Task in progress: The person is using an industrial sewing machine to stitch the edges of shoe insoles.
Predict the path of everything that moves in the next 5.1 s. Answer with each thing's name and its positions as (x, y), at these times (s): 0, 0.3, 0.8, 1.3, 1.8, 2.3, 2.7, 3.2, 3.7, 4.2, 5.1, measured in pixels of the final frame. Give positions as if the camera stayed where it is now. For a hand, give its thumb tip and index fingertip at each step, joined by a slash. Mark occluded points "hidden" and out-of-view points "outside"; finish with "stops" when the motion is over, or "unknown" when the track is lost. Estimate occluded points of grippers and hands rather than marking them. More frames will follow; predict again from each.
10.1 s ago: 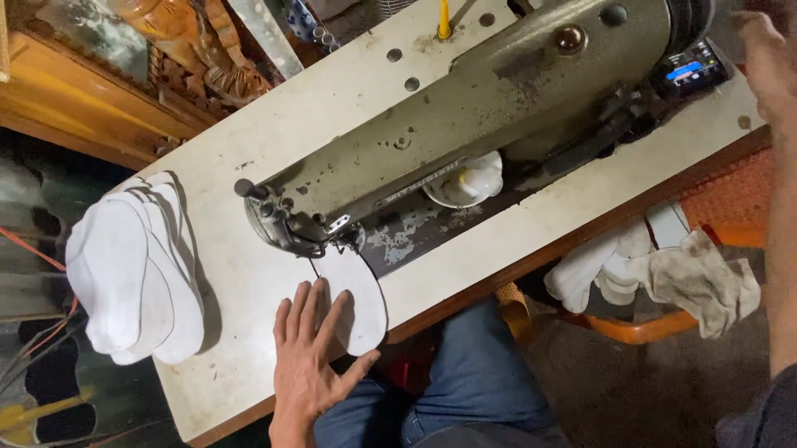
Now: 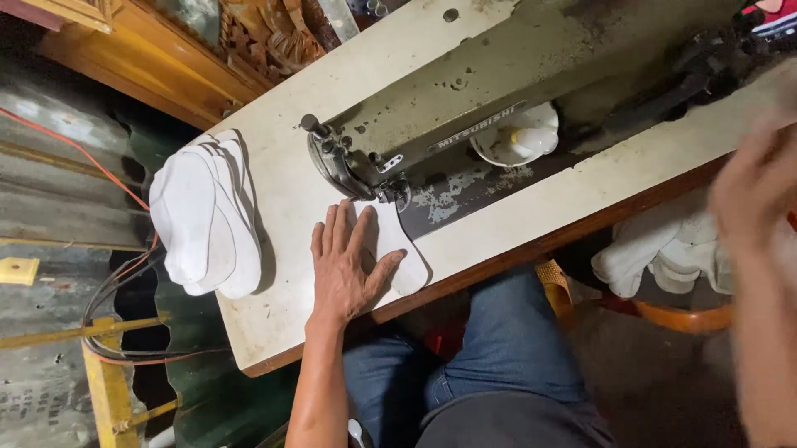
white shoe insole: (380, 231) (381, 228) (378, 220) (378, 218) (379, 218) (383, 220) (383, 218) (379, 217) stops
left hand: (398, 255)/(369, 207) (400, 252)/(366, 213) (395, 254)/(365, 219) (391, 248)/(367, 215) (396, 257)/(377, 225) (389, 246)/(367, 213) (380, 239)/(363, 206) (374, 232)/(359, 198) (375, 226)/(360, 190) (368, 220)/(357, 203) (367, 214)/(351, 204)
right hand: (771, 117)/(764, 104) (463, 262)/(458, 247) (419, 238)/(414, 228) (426, 235)/(413, 225) (433, 231)/(412, 222) (435, 233)/(414, 225) (420, 242)/(407, 221) (414, 245)/(405, 217) stops

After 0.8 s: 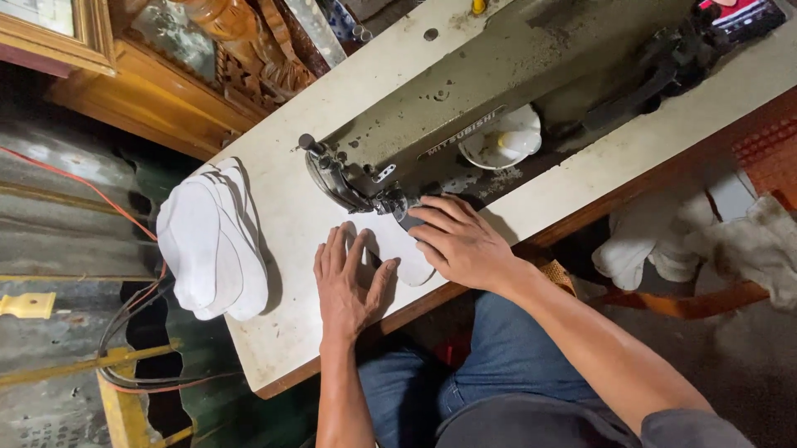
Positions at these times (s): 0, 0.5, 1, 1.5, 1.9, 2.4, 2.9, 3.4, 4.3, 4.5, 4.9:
left hand: (397, 261)/(365, 231) (393, 256)/(367, 227) (398, 265)/(377, 235) (390, 254)/(367, 225) (381, 249)/(363, 219) (375, 243)/(358, 211) (376, 236)/(359, 204) (369, 232)/(356, 217) (366, 227)/(351, 218) (364, 225)/(348, 210) (362, 225)/(342, 205)
right hand: (418, 244)/(413, 235) (424, 240)/(411, 232) (431, 236)/(411, 229) (433, 237)/(412, 232) (420, 248)/(406, 229) (414, 251)/(403, 225) (413, 252)/(403, 225) (411, 251)/(404, 226) stops

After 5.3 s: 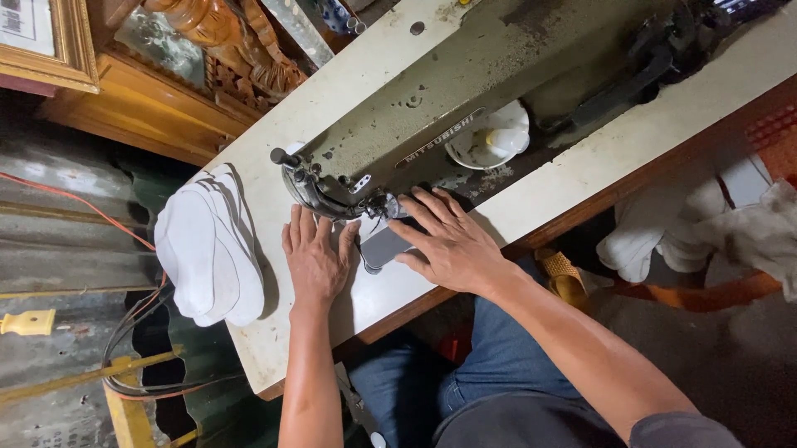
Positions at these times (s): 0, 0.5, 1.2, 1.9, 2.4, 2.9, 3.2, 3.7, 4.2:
white shoe insole: (359, 225) (323, 238) (353, 260) (369, 266) (375, 266) (376, 262) (379, 258) (380, 257) (380, 248)
left hand: (355, 228)/(334, 208) (356, 264)/(334, 242) (385, 297)/(364, 270) (408, 309)/(385, 283) (422, 314)/(403, 284) (428, 308)/(409, 277) (402, 309)/(385, 278) (404, 306)/(385, 269) (396, 298)/(378, 261)
right hand: (398, 258)/(393, 224) (399, 257)/(397, 224) (404, 256)/(398, 221) (405, 255)/(397, 222) (405, 254)/(396, 222) (407, 252)/(396, 222) stops

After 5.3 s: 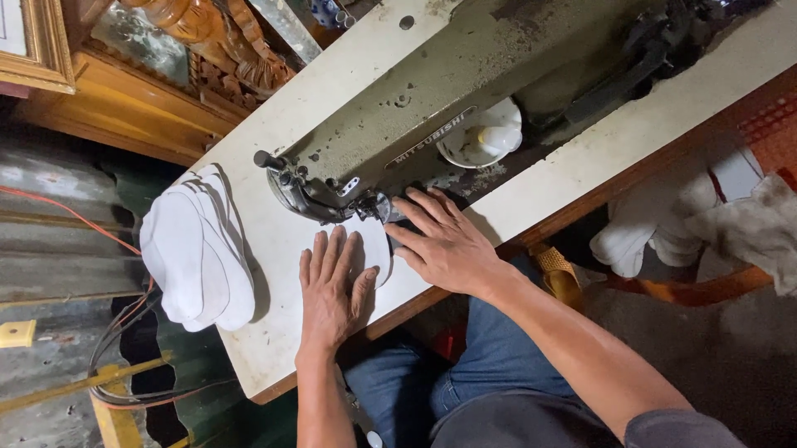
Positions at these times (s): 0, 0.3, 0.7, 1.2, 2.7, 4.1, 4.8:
white shoe insole: (361, 240) (359, 240) (358, 237) (356, 234) (349, 229) (319, 233) (319, 253)
left hand: (375, 273)/(354, 236) (350, 250)/(345, 224) (348, 232)/(342, 226) (343, 228)/(339, 218) (361, 244)/(329, 209) (359, 254)/(332, 228) (363, 279)/(335, 247)

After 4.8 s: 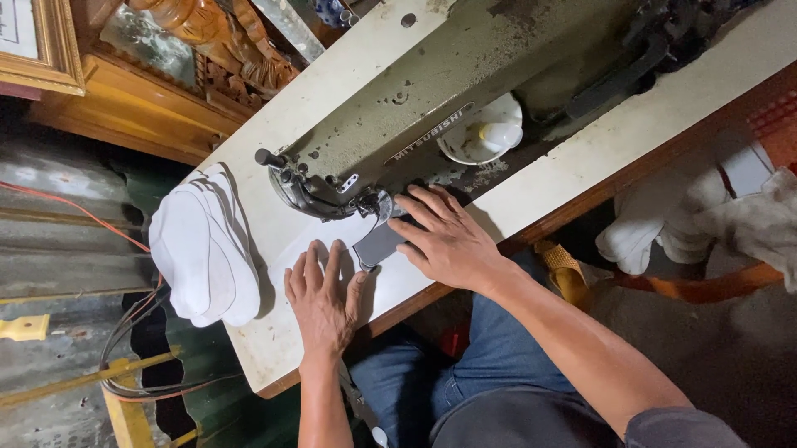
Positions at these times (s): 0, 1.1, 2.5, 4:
white shoe insole: (321, 249) (366, 264) (373, 253) (361, 232)
left hand: (365, 275)/(337, 244) (418, 318)/(398, 282) (380, 279)/(365, 246) (356, 239)/(329, 212)

